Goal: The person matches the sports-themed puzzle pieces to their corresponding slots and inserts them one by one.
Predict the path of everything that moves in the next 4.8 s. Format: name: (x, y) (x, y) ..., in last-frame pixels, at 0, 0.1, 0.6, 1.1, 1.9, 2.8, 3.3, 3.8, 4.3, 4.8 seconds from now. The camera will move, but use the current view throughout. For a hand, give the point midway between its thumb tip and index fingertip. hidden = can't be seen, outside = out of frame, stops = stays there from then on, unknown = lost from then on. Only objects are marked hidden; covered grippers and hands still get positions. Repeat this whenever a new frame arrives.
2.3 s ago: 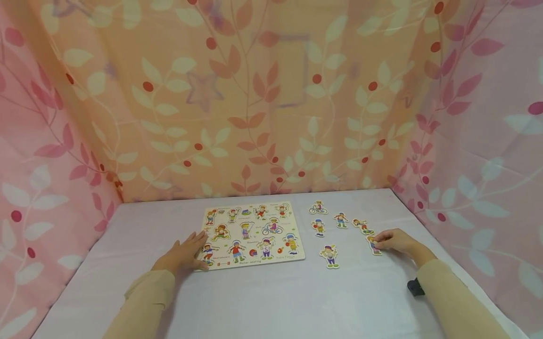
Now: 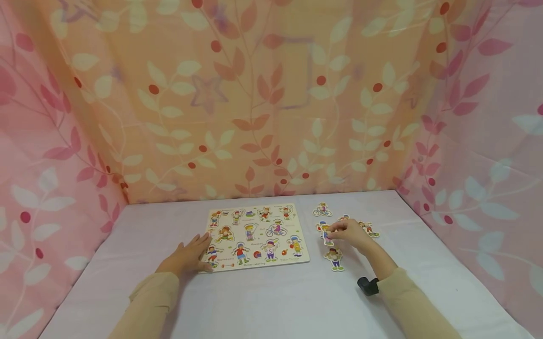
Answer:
blond child in purple puzzle piece: (327, 234) (324, 233) (308, 229) (295, 226) (277, 228) (255, 232) (252, 232) stops
right hand: (328, 236) (324, 235) (308, 230) (294, 226) (275, 230) (253, 232) (249, 231) (248, 233) (260, 221) (284, 205)

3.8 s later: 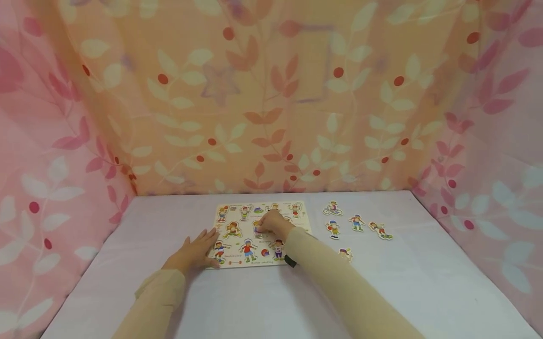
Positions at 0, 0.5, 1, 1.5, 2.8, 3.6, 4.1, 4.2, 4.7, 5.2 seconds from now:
cyclist puzzle piece: (333, 209) (333, 209) (333, 209) (333, 209) (332, 209) (332, 208) (333, 205) (333, 206) (329, 209) (320, 212)
right hand: (256, 230) (268, 219) (294, 203) (317, 196) (332, 210) (332, 209) (333, 207) (332, 207) (328, 210) (319, 213)

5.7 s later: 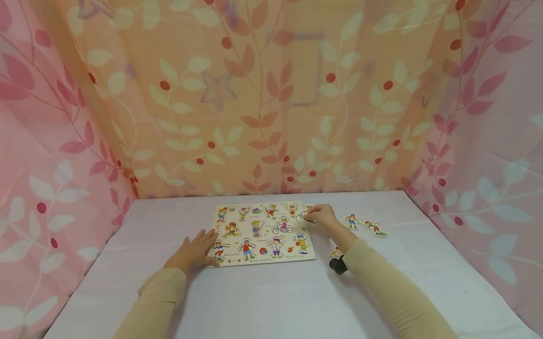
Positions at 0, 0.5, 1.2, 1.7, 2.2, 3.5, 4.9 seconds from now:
cyclist puzzle piece: (305, 216) (291, 221) (284, 226) stops
right hand: (304, 216) (292, 221) (285, 225) (281, 227) (280, 229) (312, 208) (376, 210)

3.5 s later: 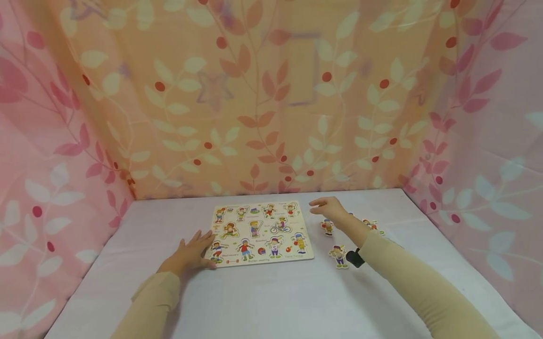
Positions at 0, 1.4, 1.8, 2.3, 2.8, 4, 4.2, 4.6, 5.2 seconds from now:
skateboarder puzzle piece: (373, 227) (373, 227) (373, 227) (373, 227) (374, 227) (367, 227) (363, 227) (355, 228) (334, 227)
right hand: (310, 208) (374, 209) (373, 219) (372, 224) (370, 226) (365, 225) (361, 225) (355, 227) (334, 225)

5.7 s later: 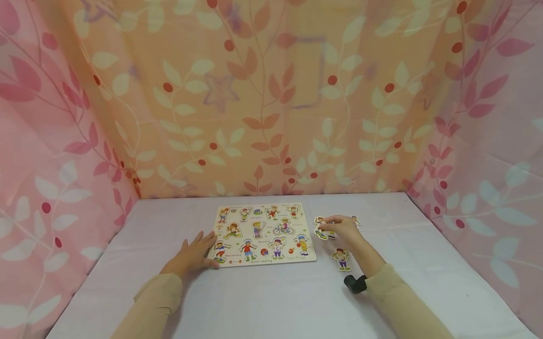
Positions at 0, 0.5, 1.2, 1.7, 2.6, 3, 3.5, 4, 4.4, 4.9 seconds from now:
skateboarder puzzle piece: (321, 228) (310, 230) (286, 238) (269, 241) (250, 248) (240, 249) (229, 251) (223, 251) stops
right hand: (320, 226) (309, 227) (284, 235) (266, 237) (247, 244) (237, 246) (226, 247) (220, 250) stops

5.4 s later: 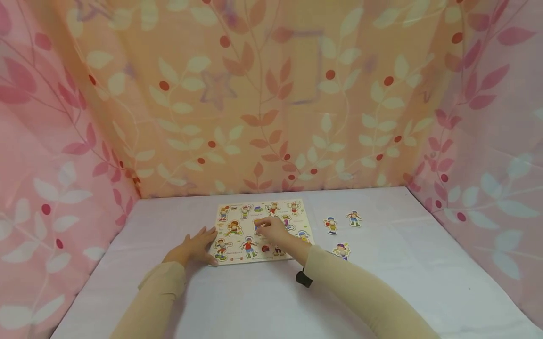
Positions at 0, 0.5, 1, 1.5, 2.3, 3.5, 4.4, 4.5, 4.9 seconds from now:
roller skater puzzle piece: (354, 218) (354, 218) (354, 218) (354, 218) (355, 219) (354, 218) (351, 218) (349, 219) (340, 220)
right hand: (255, 229) (296, 215) (335, 206) (355, 206) (354, 217) (355, 219) (350, 218) (348, 219) (340, 221)

